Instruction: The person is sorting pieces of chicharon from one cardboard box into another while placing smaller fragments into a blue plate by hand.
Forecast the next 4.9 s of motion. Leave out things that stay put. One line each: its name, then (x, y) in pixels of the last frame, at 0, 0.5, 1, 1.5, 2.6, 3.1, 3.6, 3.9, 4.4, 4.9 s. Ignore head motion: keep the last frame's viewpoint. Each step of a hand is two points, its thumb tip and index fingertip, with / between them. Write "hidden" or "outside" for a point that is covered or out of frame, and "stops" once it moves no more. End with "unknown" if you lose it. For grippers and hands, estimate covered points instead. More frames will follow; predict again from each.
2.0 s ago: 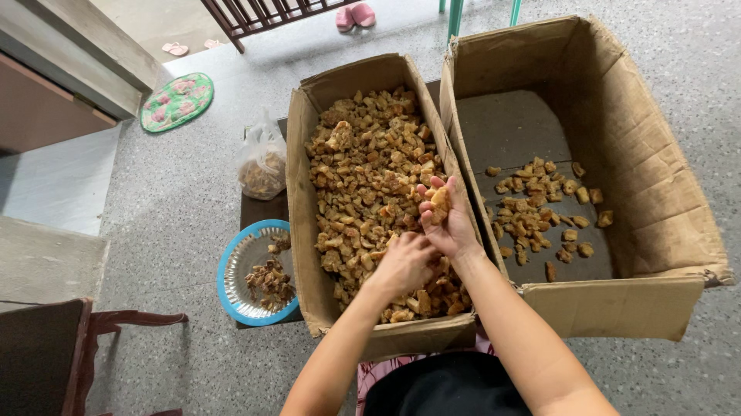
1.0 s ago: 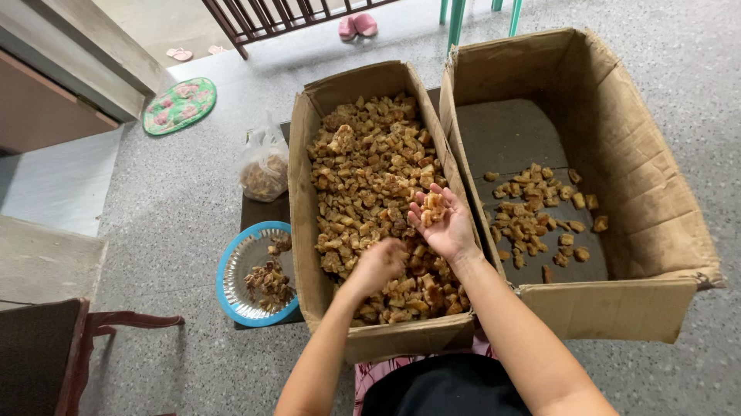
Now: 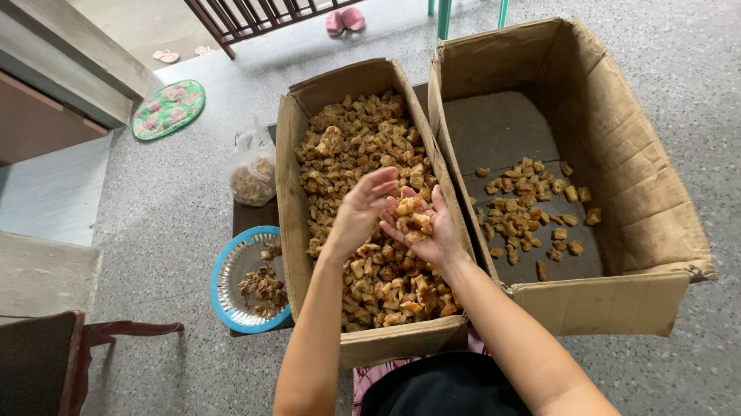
handful of golden chicharon pieces: (413, 218) (421, 215) (417, 215) (415, 217) (419, 215) (402, 229) (410, 219) (413, 221) (536, 185) hidden
left hand: (391, 200)/(398, 171) (372, 254)/(337, 222) (373, 254)/(337, 225) (373, 208)/(377, 210) (412, 230)/(409, 215) (394, 218)/(390, 203) (384, 203)/(387, 195) (392, 203)/(393, 192) (347, 239)/(339, 221) (383, 220)/(381, 211)
right hand: (439, 187)/(401, 189) (433, 187)/(416, 194) (437, 187)/(409, 190) (448, 187)/(406, 187) (442, 189)/(413, 191) (406, 204)/(396, 209) (422, 195)/(405, 193) (428, 194)/(404, 191) (560, 154)/(542, 160) (427, 193)/(423, 182)

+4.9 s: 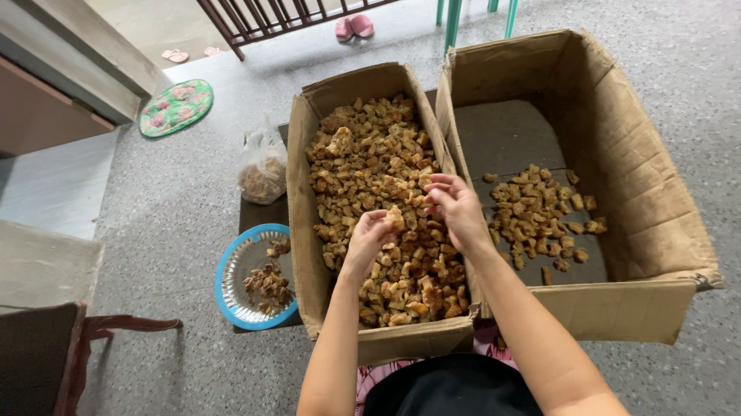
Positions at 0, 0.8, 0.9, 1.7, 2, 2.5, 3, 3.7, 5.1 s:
golden chicharon chunk: (394, 220) (398, 218) (396, 218) (392, 220) (388, 225) (385, 226) (391, 229) (407, 225) hidden
left hand: (390, 219)/(388, 210) (400, 226)/(392, 209) (399, 228)/(392, 210) (386, 224)/(384, 219) (377, 222)/(389, 220) (374, 219)/(389, 227) (383, 219)/(391, 224) (403, 224)/(406, 215) (371, 213)/(372, 207)
right hand: (435, 194)/(431, 183) (404, 214)/(400, 209) (403, 216)/(398, 213) (399, 224)/(394, 212) (398, 231)/(391, 215) (395, 221)/(390, 225) (397, 221)/(400, 230) (419, 199)/(402, 211) (412, 196)/(407, 196)

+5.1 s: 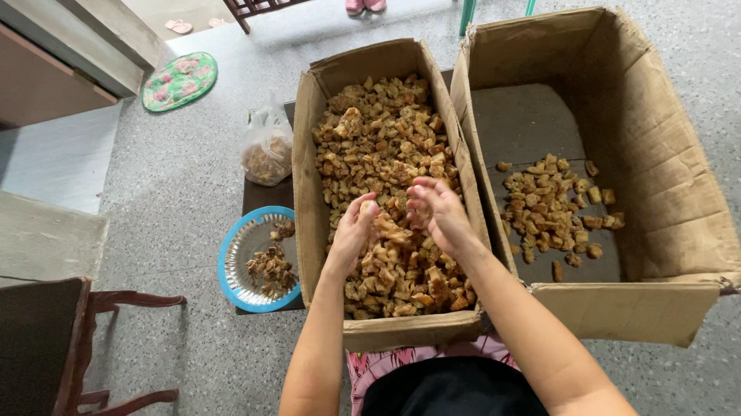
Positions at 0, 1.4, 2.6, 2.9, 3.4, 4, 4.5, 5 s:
handful of golden chicharon pieces: hidden (409, 214) (419, 214) (419, 211) (419, 216) (428, 212) (435, 207) (429, 210)
left hand: (374, 202)/(376, 195) (388, 215)/(386, 211) (403, 212)/(404, 197) (365, 206)/(379, 197) (399, 199)/(410, 184) (389, 225)/(367, 200) (390, 247)/(384, 217) (398, 206)/(417, 193)
right hand: (418, 186)/(413, 185) (421, 189)/(407, 200) (424, 195)/(406, 200) (449, 181)/(418, 189) (438, 188)/(411, 192) (443, 188)/(428, 189) (452, 186)/(436, 182) (452, 189)/(418, 186)

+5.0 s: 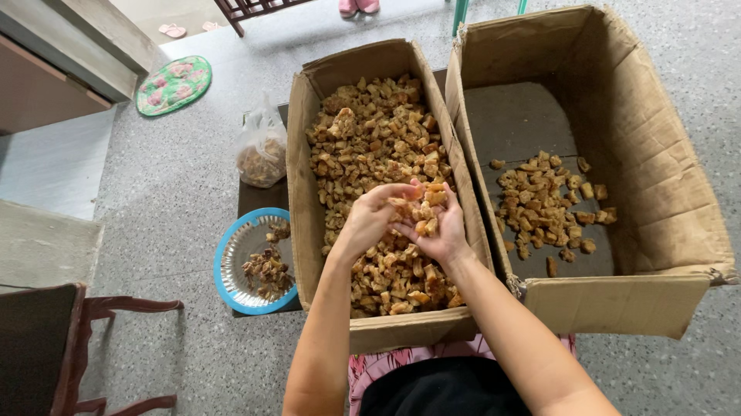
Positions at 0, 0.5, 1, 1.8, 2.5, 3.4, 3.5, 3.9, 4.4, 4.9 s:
handful of golden chicharon pieces: hidden hidden hidden hidden (419, 218) (413, 210) (405, 212) (401, 214) stops
left hand: (393, 204)/(412, 191) (409, 192)/(414, 162) (369, 216)/(363, 204) (424, 272)/(402, 223) (411, 199)/(417, 185) (397, 207)/(403, 197) (386, 205)/(396, 196) (384, 208)/(388, 201) (377, 216)/(381, 195) (386, 211)/(385, 200)
right hand: (446, 187)/(412, 184) (443, 183)/(410, 183) (433, 186)/(416, 179) (499, 177)/(527, 154) (439, 190)/(406, 197) (438, 190)/(412, 191) (425, 191)/(402, 195) (399, 208)/(392, 199) (416, 205)/(404, 193) (398, 209)/(393, 205)

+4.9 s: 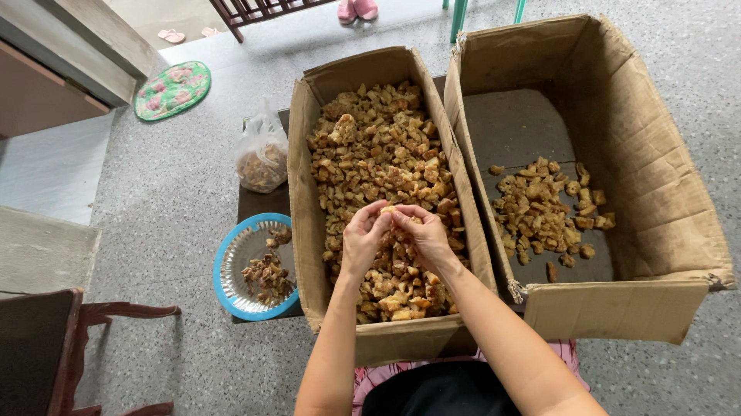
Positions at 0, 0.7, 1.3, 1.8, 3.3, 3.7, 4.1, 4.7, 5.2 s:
handful of golden chicharon pieces: (398, 222) (414, 223) (549, 191) hidden hidden hidden hidden hidden hidden
left hand: (385, 215)/(385, 203) (396, 216)/(397, 194) (387, 206)/(382, 194) (454, 206)/(440, 163) (380, 201)/(386, 193) (416, 229)/(404, 211) (400, 223)/(397, 202) (366, 215)/(373, 199) (377, 216)/(377, 200)
right hand: (398, 213)/(393, 209) (425, 199)/(402, 201) (571, 171)/(557, 169) (504, 191)/(511, 181) (442, 185)/(412, 191) (442, 184)/(412, 185) (444, 185)/(410, 187) (441, 189)/(413, 184) (438, 189)/(407, 193)

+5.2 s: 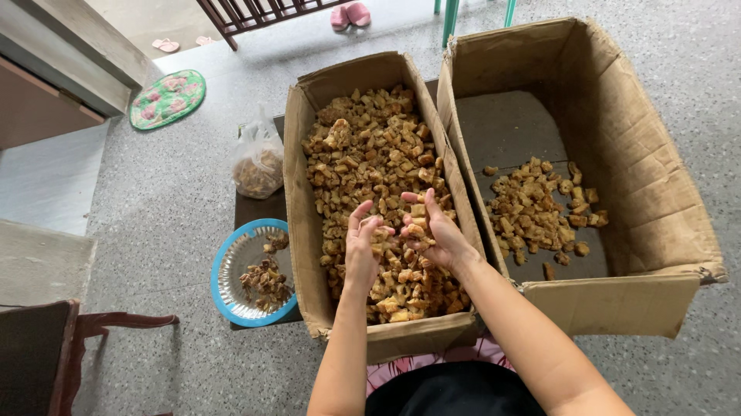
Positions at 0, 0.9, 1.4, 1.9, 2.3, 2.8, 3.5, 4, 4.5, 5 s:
handful of golden chicharon pieces: (416, 225) (404, 240) (414, 230) (412, 225) (414, 224) (411, 224) (403, 227) (400, 223) stops
left hand: (374, 219)/(373, 204) (388, 224)/(397, 221) (337, 218)/(355, 217) (378, 204)/(396, 199) (380, 212)/(381, 189) (368, 213)/(375, 196) (380, 216)/(385, 208) (382, 220)/(379, 202) (388, 221)/(379, 201) (372, 216)/(377, 202)
right hand: (434, 192)/(403, 197) (398, 218)/(387, 229) (417, 197)/(390, 206) (439, 186)/(404, 199) (425, 193)/(410, 202) (426, 190)/(413, 198) (419, 199)/(411, 204) (400, 219)/(394, 215) (398, 217)/(395, 217) (406, 207)/(399, 211)

